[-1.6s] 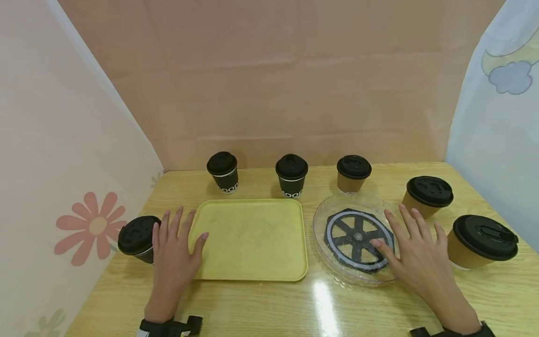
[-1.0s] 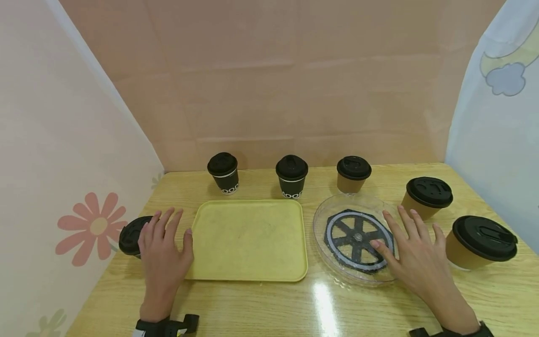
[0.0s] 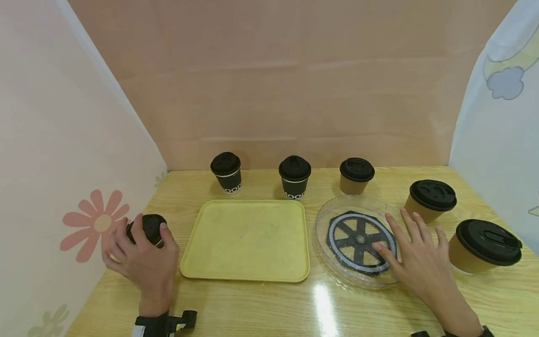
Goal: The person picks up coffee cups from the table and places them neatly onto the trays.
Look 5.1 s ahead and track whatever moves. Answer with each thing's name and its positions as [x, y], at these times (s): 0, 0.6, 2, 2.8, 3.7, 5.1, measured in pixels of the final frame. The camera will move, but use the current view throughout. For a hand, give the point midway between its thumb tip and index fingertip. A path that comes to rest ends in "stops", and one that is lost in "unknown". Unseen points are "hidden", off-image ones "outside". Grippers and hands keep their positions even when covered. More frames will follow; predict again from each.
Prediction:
black lidded coffee cup: [149, 232] [150, 234] [213, 211] [218, 209] [235, 226] [235, 226]
left hand: [148, 223] [155, 222] [213, 202] [219, 201] [226, 180] [240, 163]

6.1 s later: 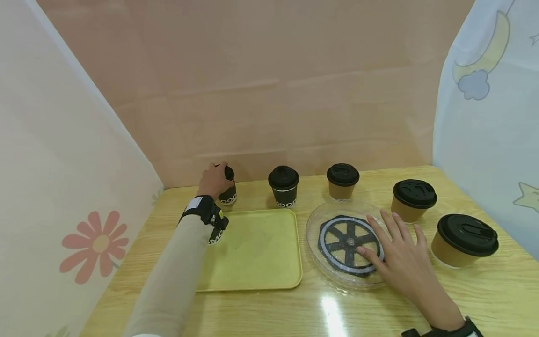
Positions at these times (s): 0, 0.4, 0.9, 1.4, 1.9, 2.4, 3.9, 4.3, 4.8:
black lidded coffee cup: [226, 186] [232, 182] [239, 185] [240, 201] [239, 228] [236, 238] [236, 244] stops
left hand: [233, 173] [240, 169] [246, 175] [249, 194] [248, 223] [247, 234] [245, 238] [245, 238] [201, 235]

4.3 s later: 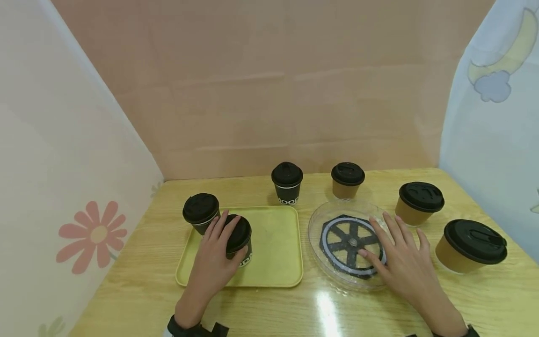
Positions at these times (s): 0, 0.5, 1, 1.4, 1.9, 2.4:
left hand: [245, 235] [200, 231] [188, 254] stops
right hand: [370, 236] [371, 237] [369, 238] [361, 237] [332, 204] [299, 181]

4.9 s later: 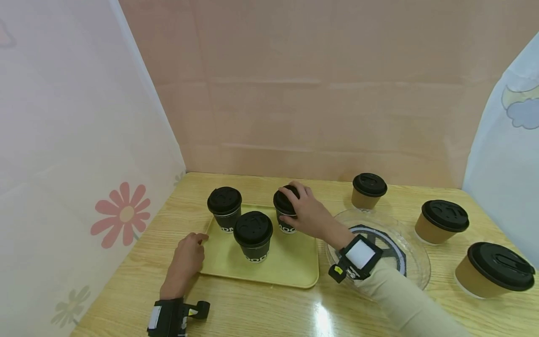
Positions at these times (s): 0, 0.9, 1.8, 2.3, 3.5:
right hand: [283, 203] [282, 205] [348, 177] [365, 184] [368, 182]

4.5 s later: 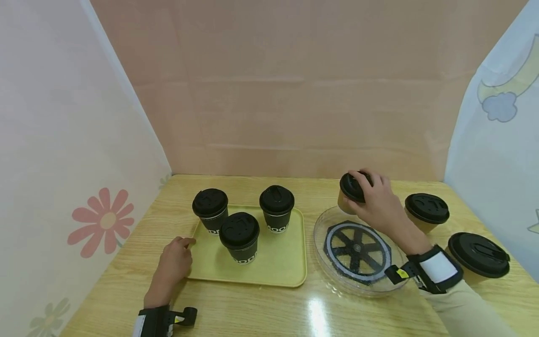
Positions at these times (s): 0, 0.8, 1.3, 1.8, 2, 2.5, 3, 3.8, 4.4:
brown lidded coffee cup: [353, 193] [348, 212] [348, 214] stops
brown lidded coffee cup: [424, 213] [424, 213] [424, 213] [424, 213] [424, 213] [421, 213] [421, 213] [421, 208] [403, 223]
right hand: [354, 187] [348, 208] [348, 208] [395, 183] [408, 185] [412, 199] [416, 202] [416, 198] [397, 216]

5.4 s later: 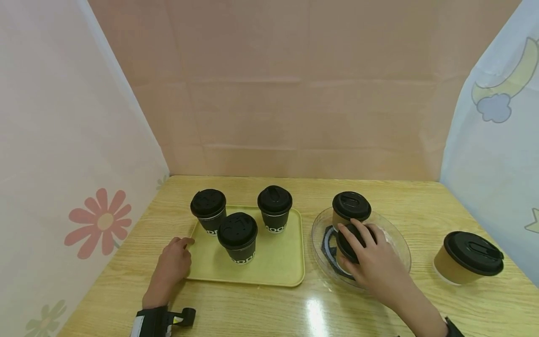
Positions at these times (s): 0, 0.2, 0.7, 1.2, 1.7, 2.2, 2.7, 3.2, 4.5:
brown lidded coffee cup: [355, 248] [356, 248] [358, 249] [377, 246] stops
brown lidded coffee cup: [468, 258] [468, 258] [468, 258] [468, 258] [468, 258] [478, 257] stops
left hand: [189, 250] [190, 251] [185, 245] [182, 223] [260, 238] [338, 285] [339, 284] [326, 268] [326, 269]
right hand: [343, 242] [341, 242] [346, 244] [421, 224] [467, 236] [457, 242] stops

